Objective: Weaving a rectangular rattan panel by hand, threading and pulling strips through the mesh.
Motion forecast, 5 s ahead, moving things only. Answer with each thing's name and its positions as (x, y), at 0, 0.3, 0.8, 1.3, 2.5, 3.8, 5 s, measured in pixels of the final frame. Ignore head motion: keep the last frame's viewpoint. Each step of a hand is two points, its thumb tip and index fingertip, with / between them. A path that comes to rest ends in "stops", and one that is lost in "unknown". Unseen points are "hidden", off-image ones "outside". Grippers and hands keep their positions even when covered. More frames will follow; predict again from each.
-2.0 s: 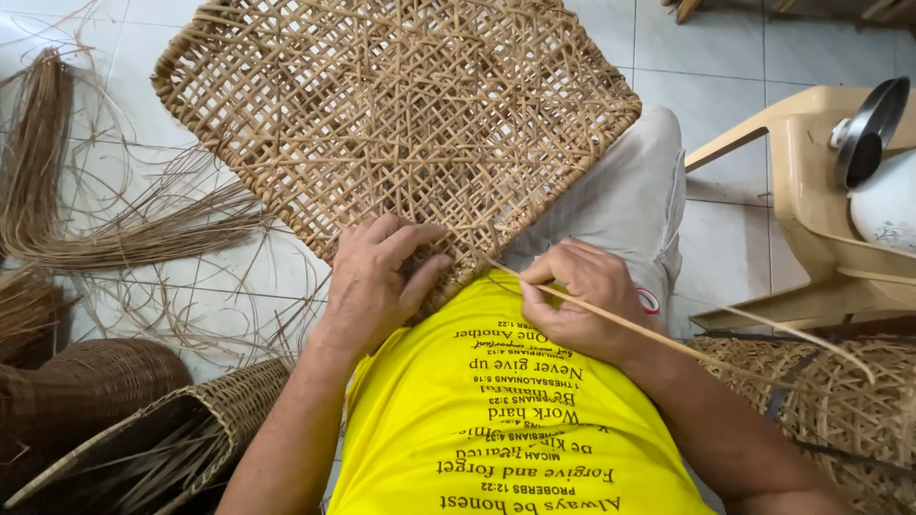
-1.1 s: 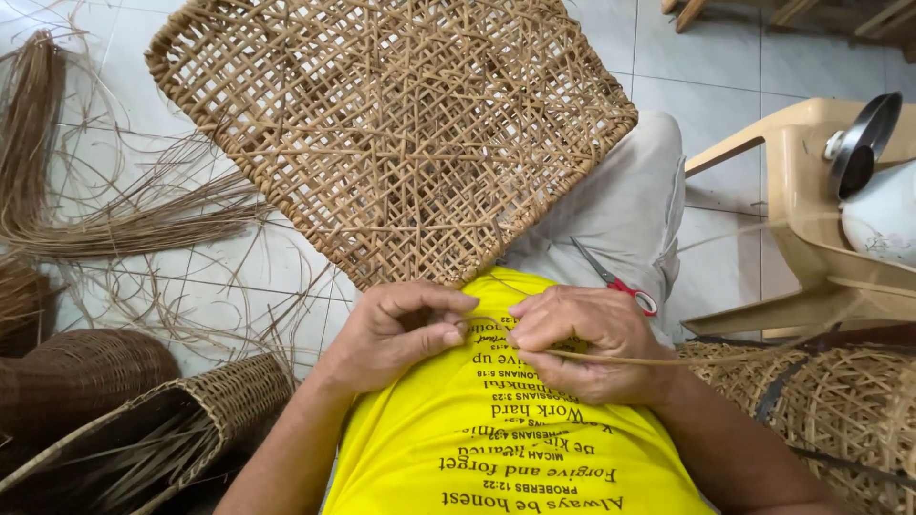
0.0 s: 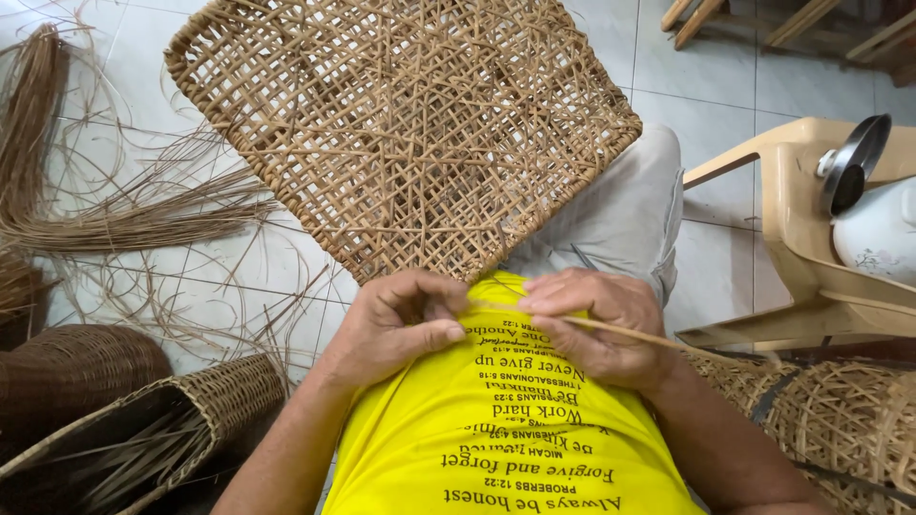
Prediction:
rectangular woven rattan panel: (401, 107) (399, 111) (399, 112) (398, 113) (400, 106) (410, 116) (414, 124)
long thin rattan strip: (644, 338) (654, 285) (680, 247) (643, 290) (619, 357) (633, 214) (539, 235)
left hand: (472, 339)/(473, 297) (423, 314)/(422, 284) (429, 319)/(433, 292) (428, 321)/(432, 292) (458, 258)/(459, 247) (439, 259)/(435, 259) (328, 258)/(330, 267)
right hand: (544, 319)/(537, 319) (531, 246)/(526, 247) (515, 206)/(516, 222) (489, 238)/(493, 246) (513, 288)/(518, 300) (497, 255)/(519, 254) (504, 243)/(522, 246)

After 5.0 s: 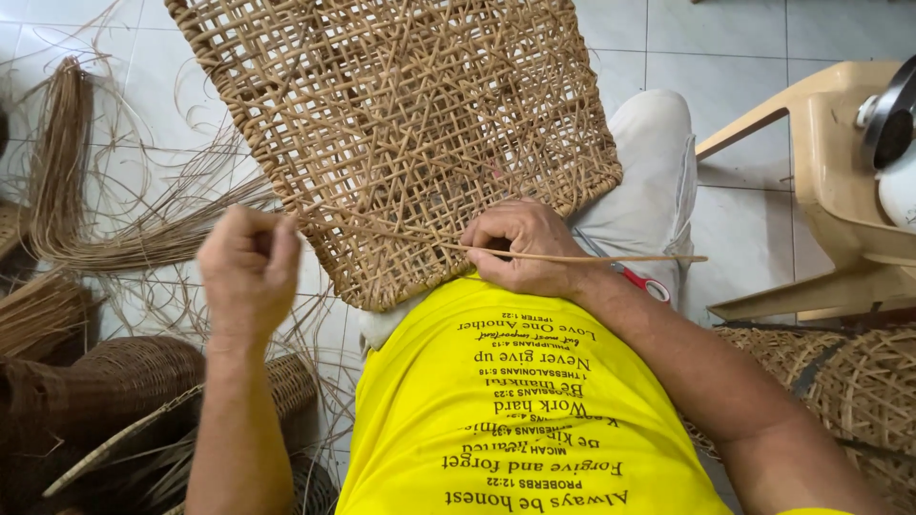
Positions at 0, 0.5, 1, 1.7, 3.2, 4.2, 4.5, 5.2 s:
rectangular woven rattan panel: (408, 114) (403, 115) (402, 114) (405, 114) (391, 103) (458, 114) (450, 121) (443, 118)
long thin rattan strip: (501, 253) (422, 243) (457, 251) (481, 251) (482, 253) (490, 252) (493, 254) (471, 245)
left hand: (287, 222)/(287, 232) outside/(16, 257) outside/(3, 178) (261, 185)/(278, 173) (303, 180)/(319, 171) (394, 247)/(370, 218) (346, 224)/(291, 175) (203, 215)/(208, 216)
right hand: (466, 254)/(483, 261) (475, 257)/(480, 263) (474, 260)/(478, 263) (474, 254)/(482, 260) (468, 254)/(479, 263) (516, 261)/(520, 266) (536, 274)/(536, 279) (555, 298)/(527, 285)

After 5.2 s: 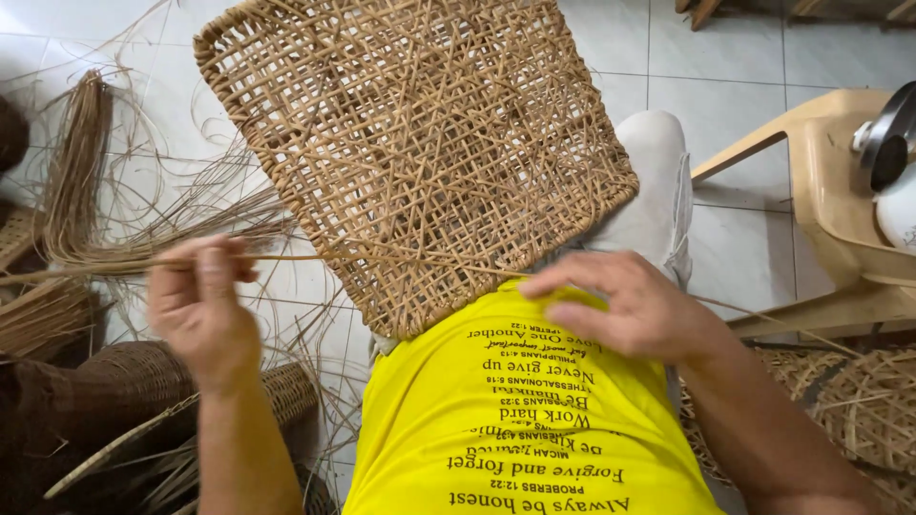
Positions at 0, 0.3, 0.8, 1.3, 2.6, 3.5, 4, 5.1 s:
rectangular woven rattan panel: (418, 139) (412, 144) (404, 146) (404, 146) (404, 146) (397, 146) stops
long thin rattan strip: (472, 267) (346, 283) (348, 249) (553, 277) (580, 250) (493, 272) (443, 289) (477, 312)
left hand: (212, 248)/(217, 249) (126, 376)/(98, 326) (52, 212)/(53, 211) (411, 220)/(408, 200) (393, 254)/(401, 204) (465, 343)/(486, 330) (475, 344)/(496, 331) (478, 339)/(499, 319)
right hand: (548, 313)/(520, 301) (393, 294)/(356, 230) (481, 266)/(464, 281) (443, 241)/(421, 230) (471, 228)/(446, 225) (447, 208)/(452, 234) (416, 209)/(425, 227) (450, 232)/(438, 248)

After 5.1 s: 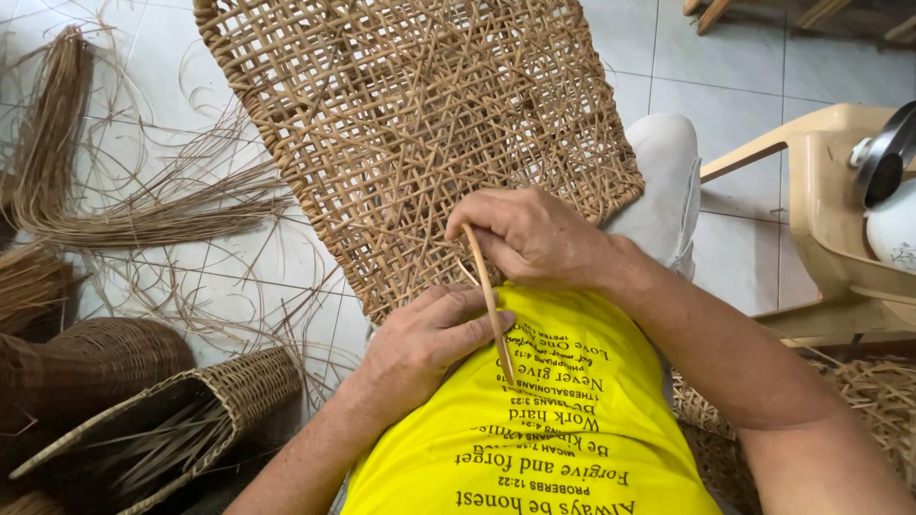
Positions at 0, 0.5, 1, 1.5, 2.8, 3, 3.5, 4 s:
long thin rattan strip: (491, 308) (480, 279) (459, 291) (468, 289) (501, 330) (534, 322) (570, 356) (610, 338)
left hand: (493, 336)/(515, 316) (497, 338)/(517, 320) (497, 339)/(516, 321) (494, 340)/(515, 320) (492, 340)/(513, 320) (495, 336)/(515, 317) (436, 271)/(434, 256) (465, 290)/(472, 282)
right hand: (467, 224)/(453, 240) (449, 204)/(439, 218) (442, 206)/(431, 226) (447, 207)/(433, 227) (454, 250)/(446, 266) (468, 271)/(459, 285) (469, 273)/(466, 279) (486, 256)/(466, 261)

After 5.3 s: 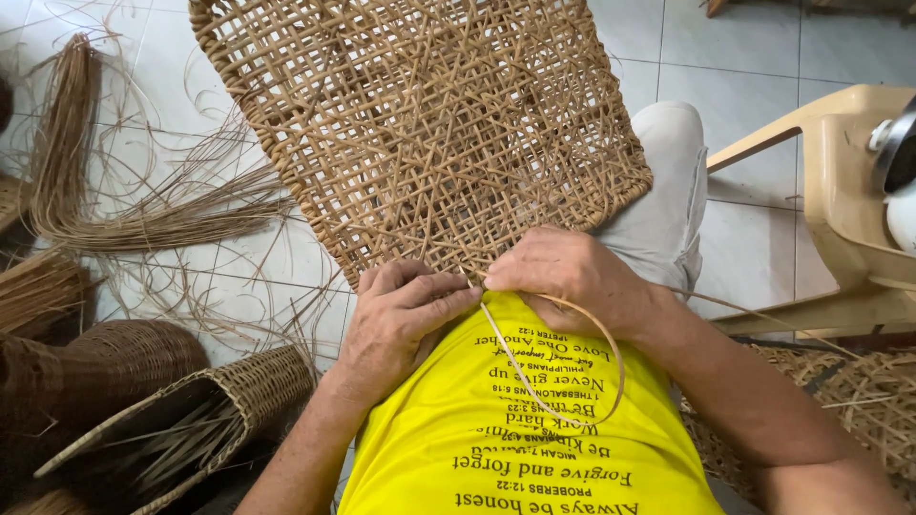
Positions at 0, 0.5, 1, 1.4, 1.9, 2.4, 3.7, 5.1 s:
long thin rattan strip: (621, 379) (608, 376) (645, 338) (647, 346) (648, 326) (650, 345) (502, 301) (563, 351)
left hand: (455, 308)/(478, 297) (455, 309)/(478, 298) (448, 270)/(438, 237) (431, 248)/(427, 223) (439, 239)/(433, 227) (443, 255)/(433, 259) (474, 342)/(502, 322) (479, 349)/(503, 313)
right hand: (496, 288)/(479, 293) (502, 276)/(486, 284) (485, 234)/(467, 232) (473, 239)/(455, 233) (487, 212)/(466, 210) (489, 228)/(473, 215) (449, 211)/(446, 228) (467, 284)/(454, 283)

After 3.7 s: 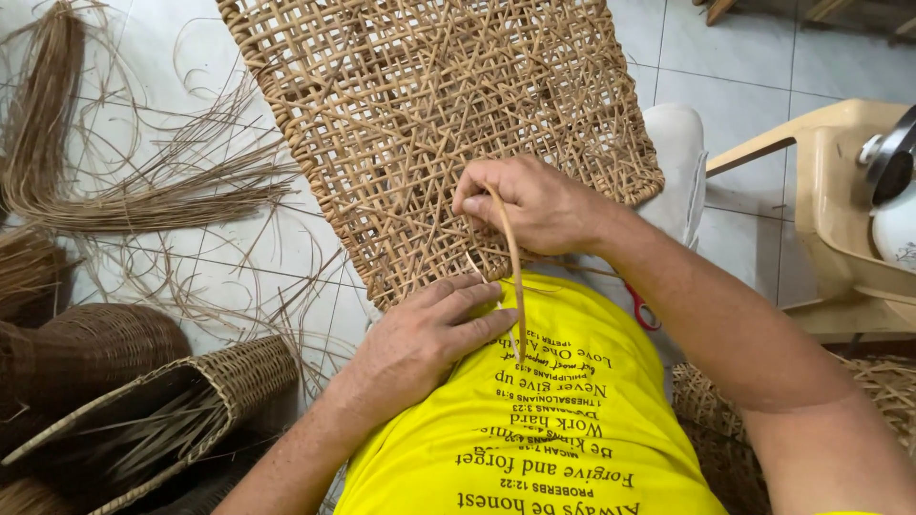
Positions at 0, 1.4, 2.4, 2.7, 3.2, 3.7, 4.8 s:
long thin rattan strip: (518, 293) (578, 346) (587, 337) (581, 346) (569, 354) (560, 364) (688, 364)
left hand: (489, 333)/(518, 315) (494, 340)/(519, 306) (477, 324)/(507, 312) (476, 323)/(501, 314) (448, 270)/(447, 252) (452, 268)/(447, 251) (473, 252)/(466, 223)
right hand: (469, 200)/(465, 217) (483, 275)/(470, 273) (477, 263)/(468, 265) (485, 277)/(470, 276) (473, 274)/(474, 283) (467, 273)/(480, 287) (518, 239)/(517, 231)

